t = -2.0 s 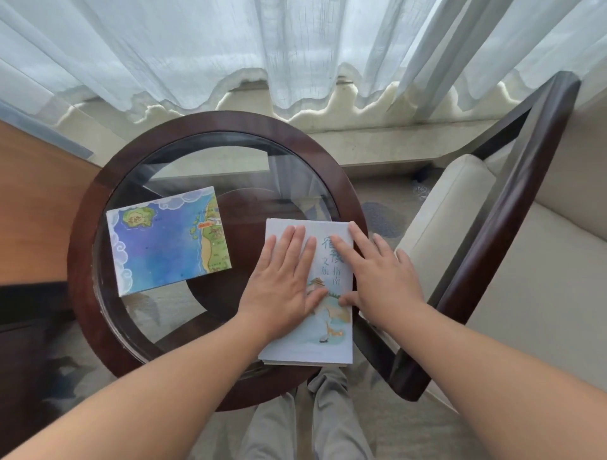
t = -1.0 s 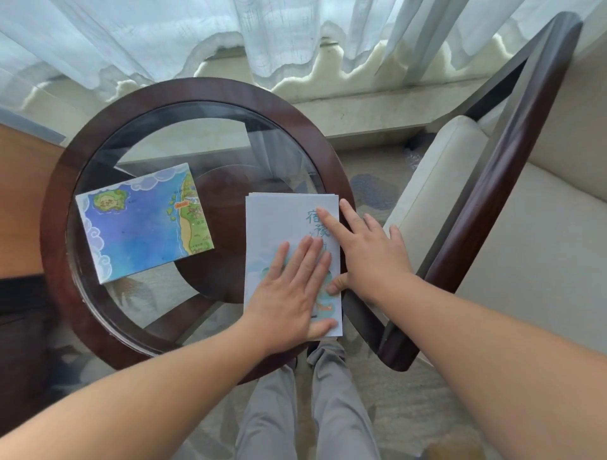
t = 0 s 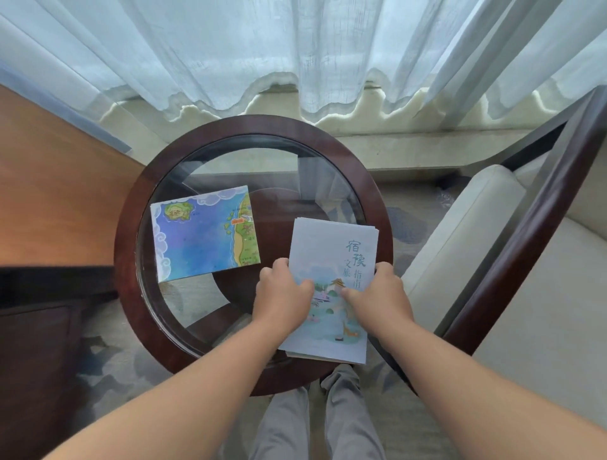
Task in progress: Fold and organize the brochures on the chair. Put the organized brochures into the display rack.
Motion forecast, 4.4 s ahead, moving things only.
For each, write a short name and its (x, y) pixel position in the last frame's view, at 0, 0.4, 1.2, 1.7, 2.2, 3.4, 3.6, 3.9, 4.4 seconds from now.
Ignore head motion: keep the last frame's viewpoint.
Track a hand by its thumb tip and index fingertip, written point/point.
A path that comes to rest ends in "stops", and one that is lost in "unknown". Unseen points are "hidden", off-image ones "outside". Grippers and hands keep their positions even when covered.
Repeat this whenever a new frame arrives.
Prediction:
stack of white illustrated brochures: (330, 290) (329, 289) (326, 290) (326, 290) (328, 291) (325, 288) (300, 280) (112, 315) hidden
blue folded map: (205, 233) (205, 233) (222, 275) (240, 247) (330, 288) (327, 285) (300, 272) (126, 295) hidden
left hand: (304, 277)/(290, 264) (296, 263)/(281, 250) (251, 249)/(214, 221) (219, 195)/(207, 191) (309, 257)/(292, 245) (308, 266)/(303, 254) (269, 256)/(269, 240) (38, 286)/(55, 252) unknown
right hand: (339, 283)/(367, 275) (356, 277)/(380, 259) (288, 295)/(292, 248) (308, 254)/(323, 234) (365, 276)/(371, 262) (355, 261)/(360, 262) (332, 243)/(330, 246) (147, 236)/(152, 245) unknown

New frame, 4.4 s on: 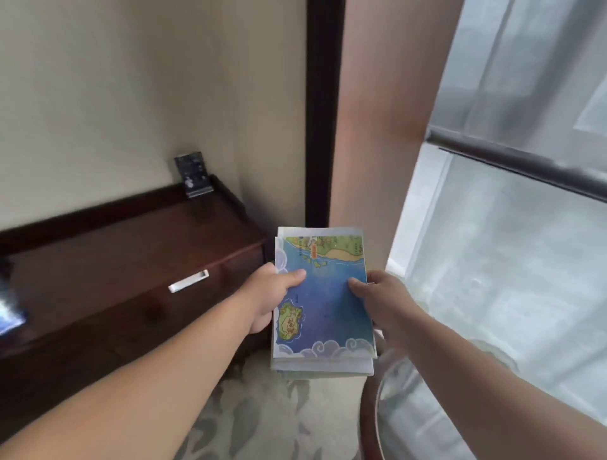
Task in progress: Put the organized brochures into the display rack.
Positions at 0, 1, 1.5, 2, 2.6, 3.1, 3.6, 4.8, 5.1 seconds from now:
stack of white illustrated brochures: (322, 302) (148, 256) (112, 256) (115, 271) (124, 271) stops
blue folded map: (322, 296) (144, 247) (107, 248) (109, 263) (117, 264) stops
clear acrylic display rack with red leaflet: hidden outside outside outside outside outside outside outside (10, 254)
left hand: (303, 274)/(309, 271) (118, 237)/(117, 237) (84, 245)/(80, 244) (86, 262)/(81, 267) (83, 254)/(71, 255) (45, 256)/(28, 259) (11, 259)/outside outside outside
right hand: (351, 278)/(346, 283) (162, 224)/(163, 227) (126, 233)/(127, 236) (122, 252)/(131, 246) (103, 245)/(110, 229) (65, 251)/(64, 241) (33, 258)/(31, 247) outside (32, 247)/(37, 240)

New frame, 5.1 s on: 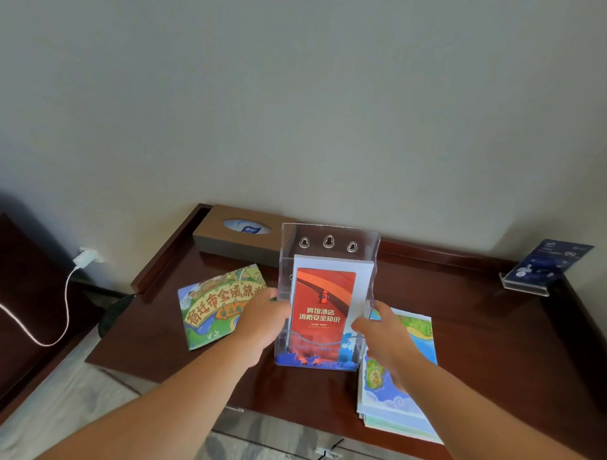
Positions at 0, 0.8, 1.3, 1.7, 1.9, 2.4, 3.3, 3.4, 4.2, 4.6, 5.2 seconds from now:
blue folded map: (403, 365) (403, 365) (403, 365) (403, 365) (403, 365) (403, 365) (403, 365) (403, 365) (403, 365) (397, 371) (333, 348)
green cartoon brochure folder: (225, 305) (225, 305) (225, 305) (225, 305) (225, 305) (225, 305) (284, 323) (285, 323) (289, 320) (288, 323) (282, 323)
clear acrylic display rack with red leaflet: (325, 297) (341, 243) (385, 239) (399, 234) stops
left hand: (290, 306)/(294, 299) (318, 249)/(324, 244) (358, 243)/(367, 238) (376, 238)/(384, 232) (381, 238)/(385, 231) (342, 253)/(331, 239) (311, 359)/(313, 317) (312, 359)/(312, 309) (299, 319)/(296, 326) (297, 320)/(293, 331) (296, 311)/(291, 326)
right hand: (356, 321)/(359, 303) (368, 268)/(363, 253) (410, 259)/(409, 247) (426, 252)/(424, 239) (428, 256)/(427, 240) (405, 254)/(411, 235) (368, 333)/(369, 317) (391, 349)/(398, 332) (385, 348)/(406, 301) (395, 336)/(406, 318) (355, 329)/(353, 332)

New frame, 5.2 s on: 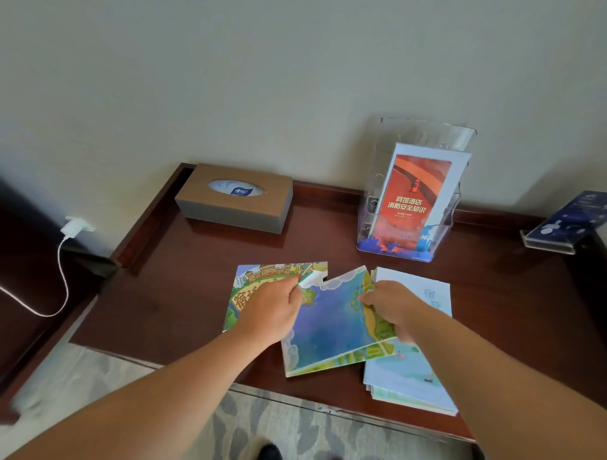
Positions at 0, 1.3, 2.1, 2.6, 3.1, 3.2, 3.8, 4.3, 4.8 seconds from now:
blue folded map: (336, 321) (304, 310) hidden hidden hidden hidden hidden hidden hidden
green cartoon brochure folder: (276, 300) (273, 295) (293, 297) (294, 284) (301, 271) (301, 272) (290, 307) stops
left hand: (293, 283)/(288, 302) (254, 274)/(235, 261) (266, 265)/(250, 260) (261, 263)/(251, 251) (266, 262)/(261, 243) (265, 264)/(261, 244) (273, 288)/(259, 262) (300, 311)/(294, 277) (301, 316)/(291, 276)
right hand: (360, 300)/(358, 302) (336, 295)/(327, 286) (337, 286)/(325, 281) (343, 256)/(328, 263) (330, 275)/(331, 256) (330, 279)/(331, 259) (312, 304)/(332, 272) (299, 315)/(312, 272) (304, 338)/(305, 276)

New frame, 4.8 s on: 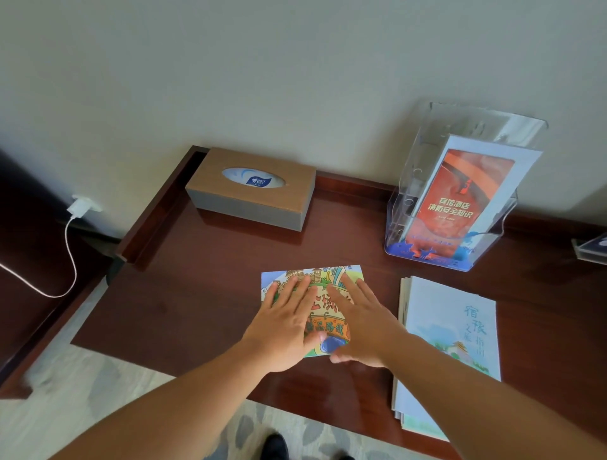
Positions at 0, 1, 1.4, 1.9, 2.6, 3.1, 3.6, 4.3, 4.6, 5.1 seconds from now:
blue folded map: hidden (325, 316) (341, 303) (351, 310) (342, 315) (322, 323) (321, 321) (314, 327) (311, 325) hidden
green cartoon brochure folder: (312, 311) (311, 293) (294, 284) (293, 279) (302, 286) (309, 293) (310, 294) (305, 306) (303, 307) (303, 311)
left hand: (324, 328)/(313, 280) (315, 306)/(315, 273) (294, 284)/(301, 265) (297, 273)/(305, 258) (305, 291)/(305, 268) (311, 306)/(309, 276) (310, 305)/(310, 275) (306, 336)/(310, 294) (314, 339)/(305, 286) (302, 307)/(278, 257)
right hand: (326, 352)/(328, 282) (346, 313)/(368, 316) (382, 301)/(384, 303) (395, 310)/(405, 288) (324, 355)/(297, 302) (340, 363)/(350, 295) (348, 346)/(356, 298) (355, 303)/(336, 302) (351, 302)/(353, 292) (346, 299)/(339, 285)

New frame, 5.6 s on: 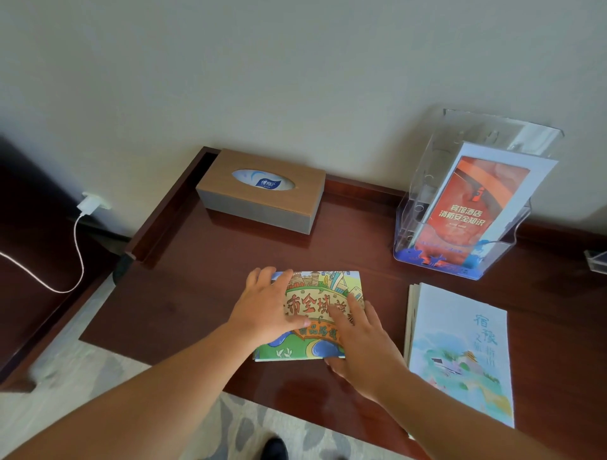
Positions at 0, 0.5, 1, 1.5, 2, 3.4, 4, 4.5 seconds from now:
stack of white illustrated brochures: (461, 361) (461, 361) (461, 361) (461, 361) (461, 361) (461, 361) (461, 361) (453, 373)
green cartoon brochure folder: (310, 315) (309, 314) (309, 314) (325, 295) (354, 271) (474, 206) (457, 226) (457, 224)
left hand: (311, 319)/(289, 265) (336, 314)/(325, 276) (287, 311)/(275, 275) (285, 287)/(294, 273) (305, 273)/(319, 258) (446, 180)/(444, 181) (438, 185)/(427, 184) (420, 316)/(411, 314)
right hand: (321, 352)/(329, 297) (324, 340)/(334, 277) (324, 344)/(335, 276) (357, 291)/(391, 256) (409, 275)/(410, 271) (561, 169)/(547, 166) (532, 194)/(535, 186) (491, 353)/(500, 360)

